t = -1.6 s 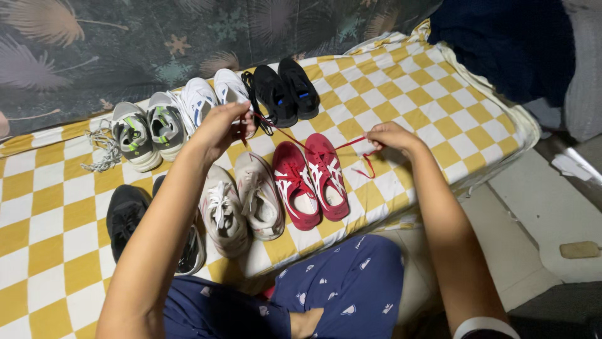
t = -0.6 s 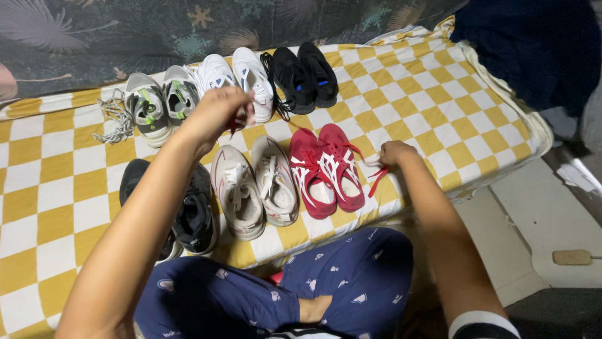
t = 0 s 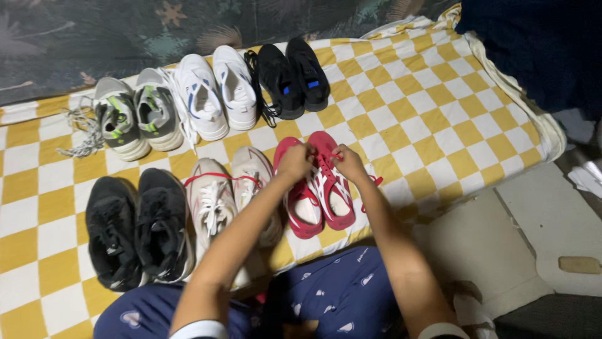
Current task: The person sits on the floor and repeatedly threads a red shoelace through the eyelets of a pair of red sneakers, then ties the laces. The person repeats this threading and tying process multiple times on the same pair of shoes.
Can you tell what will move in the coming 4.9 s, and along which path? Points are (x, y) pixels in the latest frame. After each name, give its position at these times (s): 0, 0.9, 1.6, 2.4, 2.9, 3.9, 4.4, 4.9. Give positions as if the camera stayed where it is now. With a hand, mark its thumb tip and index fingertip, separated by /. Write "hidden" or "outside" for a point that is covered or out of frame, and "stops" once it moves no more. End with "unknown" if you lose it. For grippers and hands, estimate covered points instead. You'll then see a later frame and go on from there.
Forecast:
red shoelace: (324, 160) (322, 159) (323, 162) (326, 162) (322, 164) (321, 161) (326, 158) (341, 157)
left hand: (308, 157)/(310, 151) (312, 159)/(317, 150) (318, 159)/(314, 154) (315, 164)/(321, 156) (314, 160)/(311, 160) (299, 146)/(301, 152) (281, 114)/(286, 124) (295, 74)/(302, 89)
right hand: (332, 158)/(334, 154) (328, 159)/(328, 154) (326, 161)/(324, 156) (328, 161)/(329, 159) (327, 161)/(331, 157) (343, 160)/(346, 167) (368, 139)/(367, 146) (411, 109)/(409, 119)

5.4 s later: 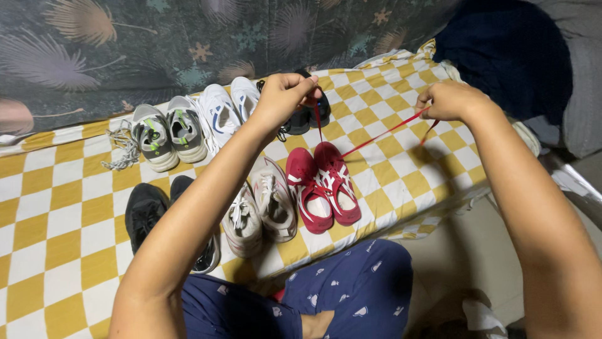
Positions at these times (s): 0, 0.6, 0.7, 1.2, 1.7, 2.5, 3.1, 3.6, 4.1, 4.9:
red shoelace: (346, 153) (346, 152) (348, 151) (363, 146) (376, 122) (365, 114) (368, 113) (374, 100) (379, 82) (371, 87)
left hand: (314, 77)/(316, 95) (324, 103)/(341, 93) (328, 102)/(347, 93) (356, 95)/(358, 69) (372, 86)/(375, 55) (385, 59)/(389, 57) (385, 53)/(389, 53) (326, 162)/(320, 160) (321, 159)/(319, 159) (335, 156)/(327, 150)
right hand: (420, 119)/(417, 112) (432, 116)/(420, 114) (431, 116)/(421, 114) (474, 90)/(468, 100) (457, 22)/(465, 44) (406, 47)/(404, 41) (398, 50)/(396, 49) (418, 28)/(412, 35) (435, 6)/(435, 16) (426, 19)/(429, 29)

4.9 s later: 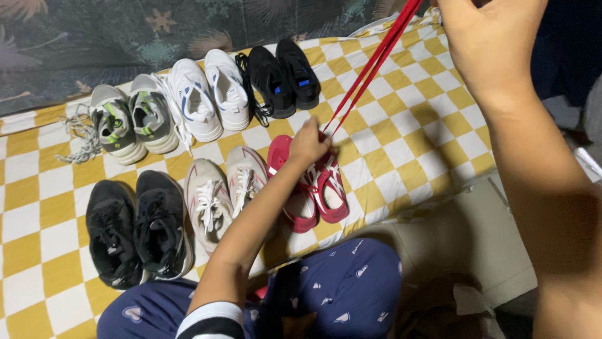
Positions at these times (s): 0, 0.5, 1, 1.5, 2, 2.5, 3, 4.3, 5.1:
red shoelace: (367, 77) (374, 76) (379, 77) (382, 76) (373, 87) (387, 84) (375, 77) (318, 156) (312, 156)
left hand: (328, 145)/(319, 138) (338, 195)/(338, 189) (342, 199)/(337, 166) (389, 291)/(385, 296) (386, 320)/(389, 327) (370, 255)/(378, 255) (326, 133)/(315, 123) (305, 165)/(302, 162) (303, 156)/(306, 160)
right hand: outside/(447, 0) outside/(440, 2) outside/(449, 11) outside/(453, 15) (468, 12)/(462, 22) (464, 6)/(459, 13) (434, 8)/(444, 11) (314, 149)/(323, 153) (308, 150)/(314, 156)

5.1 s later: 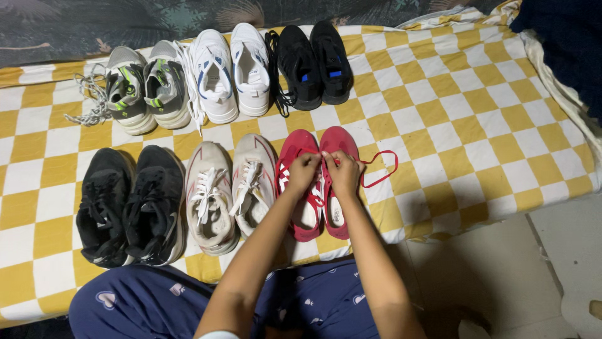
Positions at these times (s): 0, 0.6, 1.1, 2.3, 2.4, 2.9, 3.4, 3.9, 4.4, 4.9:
red shoelace: (329, 157) (324, 159) (276, 176) (297, 173) (297, 173) (290, 176) (314, 162) (288, 181) stops
left hand: (319, 156)/(321, 161) (269, 157)/(268, 161) (119, 219)/(119, 232) (332, 208)/(332, 180) (328, 202)/(325, 175) (339, 168)/(338, 154) (332, 199)/(334, 186) (337, 164)/(339, 160) (335, 163)/(336, 162) (336, 165)/(333, 160)
right hand: (324, 152)/(330, 159) (350, 161)/(349, 157) (360, 156)/(357, 150) (350, 190)/(358, 159) (359, 187)/(359, 164) (355, 171)/(354, 157) (354, 174)/(349, 160) (356, 175)/(354, 165) (357, 174)/(353, 160) (356, 172)/(354, 157)

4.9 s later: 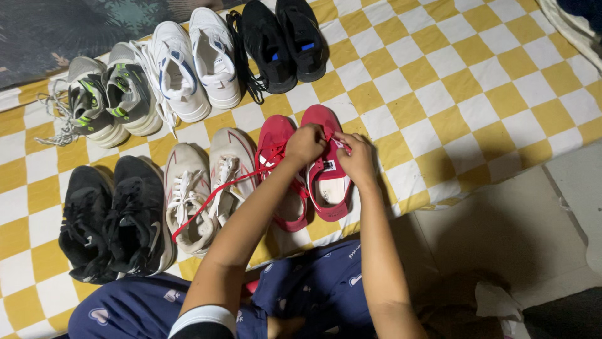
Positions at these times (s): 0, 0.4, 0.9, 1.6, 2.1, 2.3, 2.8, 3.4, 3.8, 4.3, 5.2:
red shoelace: (275, 165) (275, 165) (280, 166) (317, 148) (309, 150) (316, 149) (316, 148) (314, 148) (317, 147) (323, 142) (317, 145)
left hand: (322, 142)/(319, 137) (322, 140)/(323, 137) (325, 141)/(324, 139) (315, 150)/(310, 139) (302, 147)/(301, 146) (307, 154)/(309, 140) (311, 149)/(314, 140) (310, 142)/(305, 145) (313, 150)/(308, 141) (325, 146)/(324, 139) (308, 139)/(308, 136)
right hand: (341, 148)/(336, 132) (338, 147)/(335, 131) (341, 147)/(335, 134) (342, 151)/(335, 139) (342, 151)/(335, 139) (342, 151)/(336, 137) (338, 151)/(324, 146) (340, 152)/(325, 144) (337, 151)/(337, 137) stops

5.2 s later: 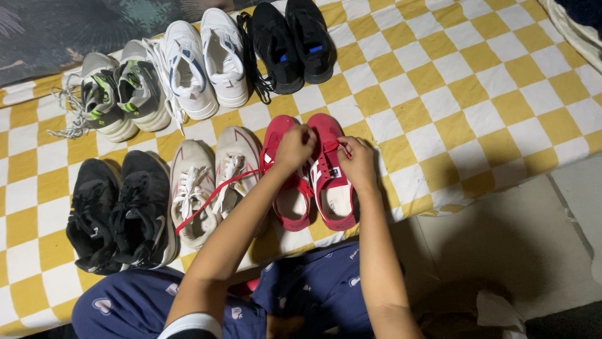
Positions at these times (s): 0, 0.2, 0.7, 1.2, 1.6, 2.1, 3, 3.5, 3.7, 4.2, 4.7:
red shoelace: (322, 146) (319, 147) (312, 151) (316, 145) (304, 152) (279, 136) (216, 150) (247, 157) (251, 155) (275, 167) (279, 165)
left hand: (312, 140)/(313, 137) (312, 157)/(310, 148) (302, 150)/(297, 145) (314, 147)/(307, 146) (307, 135)/(303, 144) (216, 113)/(220, 131) (35, 137)/(77, 129) (85, 105)/(94, 74) (95, 79)/(80, 45) (322, 143)/(327, 140) (325, 149)/(322, 149)

